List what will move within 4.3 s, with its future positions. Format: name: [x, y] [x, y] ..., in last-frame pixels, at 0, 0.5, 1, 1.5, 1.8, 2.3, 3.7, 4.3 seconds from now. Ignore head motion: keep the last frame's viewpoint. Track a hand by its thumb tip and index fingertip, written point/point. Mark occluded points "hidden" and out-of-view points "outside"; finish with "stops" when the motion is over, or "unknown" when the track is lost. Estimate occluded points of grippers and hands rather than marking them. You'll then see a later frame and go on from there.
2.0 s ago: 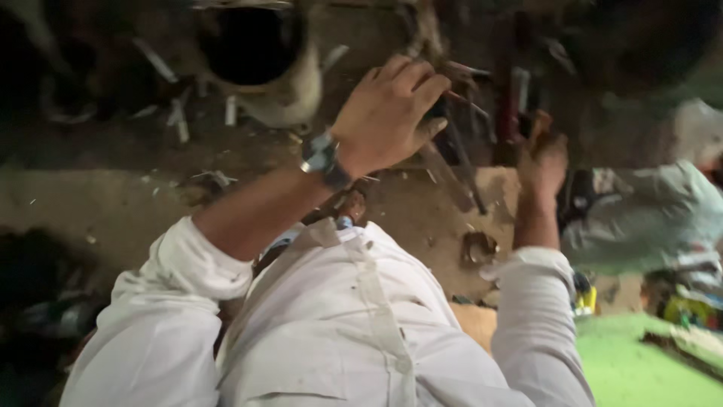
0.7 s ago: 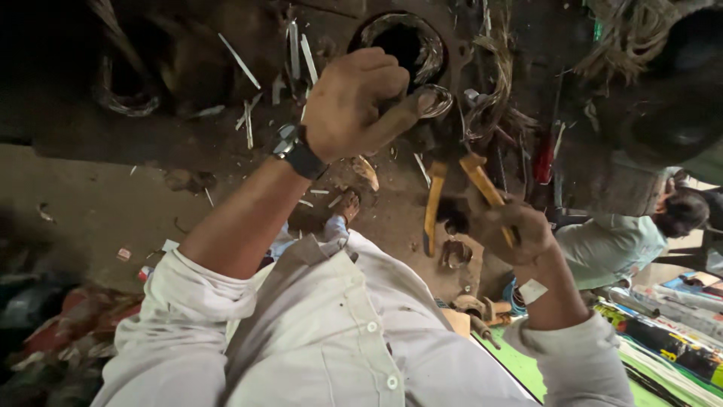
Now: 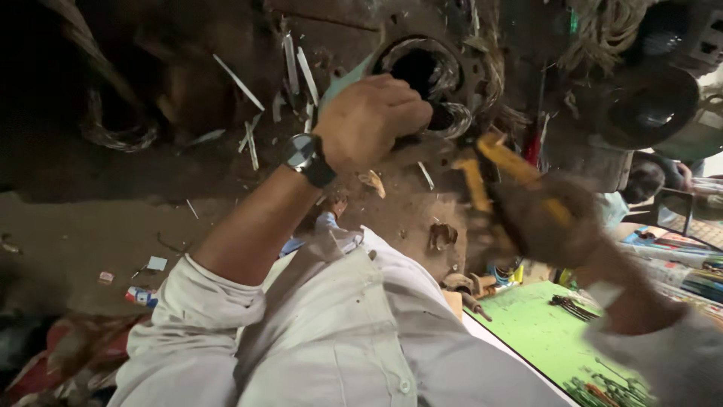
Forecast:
yellow-handled pliers: [495, 172] [507, 184] [452, 206] [478, 203] [463, 174] [515, 184] [490, 197] [458, 188]
pale green cylindrical motor housing: [407, 90] [405, 91] [421, 101] [444, 110] [439, 97] [442, 101] [458, 117] [445, 134]
bundle of copper winding wire: [450, 116] [454, 142] [455, 163] [473, 152] [478, 133] [479, 126] [435, 166] [467, 177]
left hand: [430, 149]/[418, 125] [429, 175]/[404, 149] [413, 178]/[407, 159] [460, 157]/[413, 147] [466, 151]/[455, 122] [473, 133]/[442, 136] [488, 129]/[446, 143] [453, 162]/[427, 171]
right hand: [531, 186]/[475, 191] [521, 233]/[516, 213] [426, 211]/[428, 189] [514, 248]/[494, 211] [497, 220]/[487, 208] [535, 200]/[493, 192] [512, 220]/[474, 214] [467, 238]/[436, 218]

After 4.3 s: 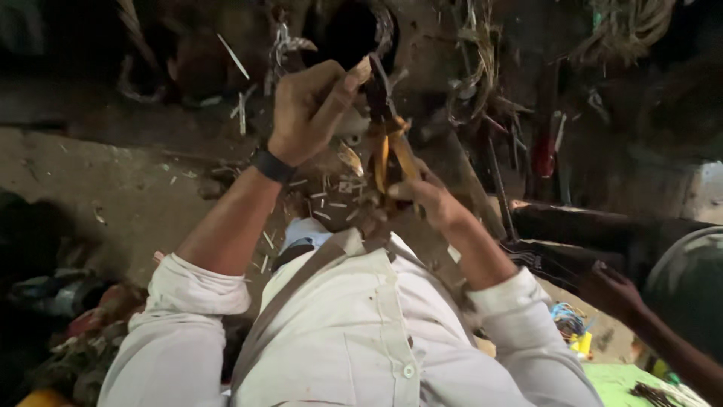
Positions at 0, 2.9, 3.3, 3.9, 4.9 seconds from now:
yellow-handled pliers: [392, 136] [382, 175] [348, 123] [325, 123] [342, 160]
pale green cylindrical motor housing: [345, 51] [322, 65] [322, 70] [323, 78] [310, 38]
bundle of copper winding wire: [288, 45] [288, 45] [278, 46] [250, 32] [329, 72]
left hand: [352, 80]/[340, 99] [295, 6]/outside unknown
right hand: [398, 191]/[375, 172] [370, 209]/[385, 177] [342, 166]/[355, 148] [318, 162]/[351, 120] [338, 189]/[367, 151]

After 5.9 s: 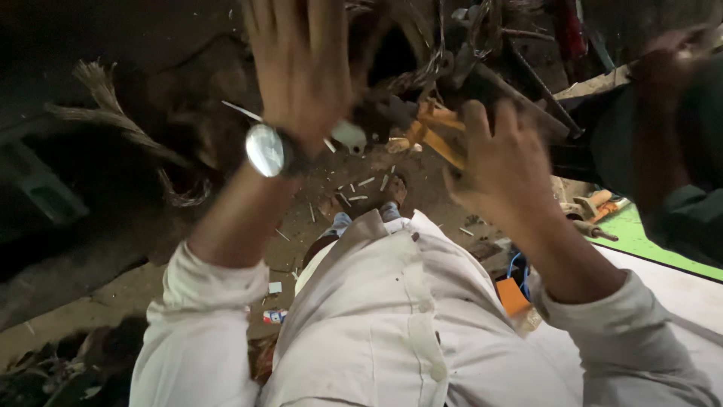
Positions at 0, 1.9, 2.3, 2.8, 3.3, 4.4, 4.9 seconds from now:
yellow-handled pliers: [429, 124] [447, 105] [434, 99] stops
pale green cylindrical motor housing: [378, 74] [407, 60] stops
bundle of copper winding wire: [412, 68] hidden outside outside outside [500, 28] [344, 168]
twisted bundle of copper wire: [483, 28] [483, 28] [483, 28] [483, 28] hidden hidden outside
right hand: [445, 171]/[465, 117] [448, 135]/[463, 109] [525, 58]/[555, 5] outside [571, 5]/outside [522, 65]/[524, 5] [512, 2]/outside

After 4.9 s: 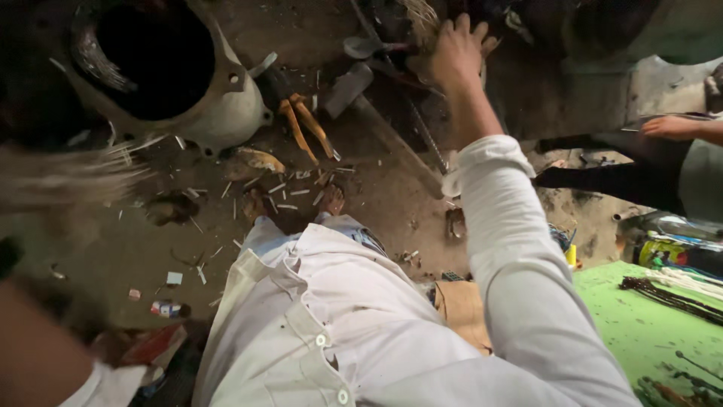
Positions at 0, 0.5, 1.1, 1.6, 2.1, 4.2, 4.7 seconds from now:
long red-handled screwdriver: [473, 92] [473, 92] [473, 92] [473, 92] [473, 92] [422, 144] [249, 143]
bundle of copper winding wire: [62, 175] outside outside outside hidden outside outside
twisted bundle of copper wire: [427, 23] [466, 5] hidden hidden hidden hidden hidden
left hand: outside/[3, 27] outside outside outside outside unknown
right hand: [416, 54]/[455, 5] outside outside [217, 176]/[216, 129] [382, 223]/[395, 203] [414, 164]/[425, 126] [249, 185]/[238, 131]

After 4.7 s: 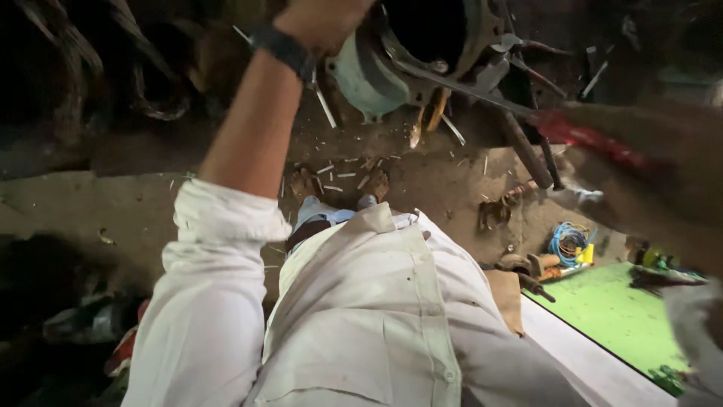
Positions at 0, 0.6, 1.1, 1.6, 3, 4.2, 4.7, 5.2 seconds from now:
pale green cylindrical motor housing: hidden [407, 37] [407, 37] [407, 37] [407, 37] [407, 37] [411, 35] [419, 28]
long red-handled screwdriver: [554, 124] [519, 93] [481, 60] [359, 108] [299, 155] [334, 137] [343, 152] [333, 141]
right hand: [565, 159]/[565, 114] [418, 91]/[407, 69] [459, 101]/[459, 98] [247, 202]/[223, 180] [565, 86]/[565, 70] [546, 59]/[542, 33] outside outside

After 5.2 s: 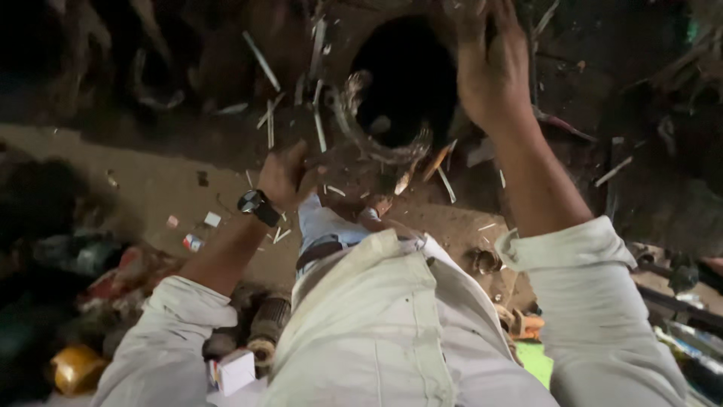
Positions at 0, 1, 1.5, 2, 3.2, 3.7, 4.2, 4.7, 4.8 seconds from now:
pale green cylindrical motor housing: [401, 88] [402, 85] [420, 93] [440, 101] [400, 93] stops
long red-handled screwdriver: [316, 162] [356, 180] [399, 182] [434, 185] [374, 207] [375, 215] [375, 206] [557, 275] [624, 239]
left hand: [319, 167]/[309, 156] [391, 159]/[324, 186] unknown
right hand: [475, 12]/outside outside unknown

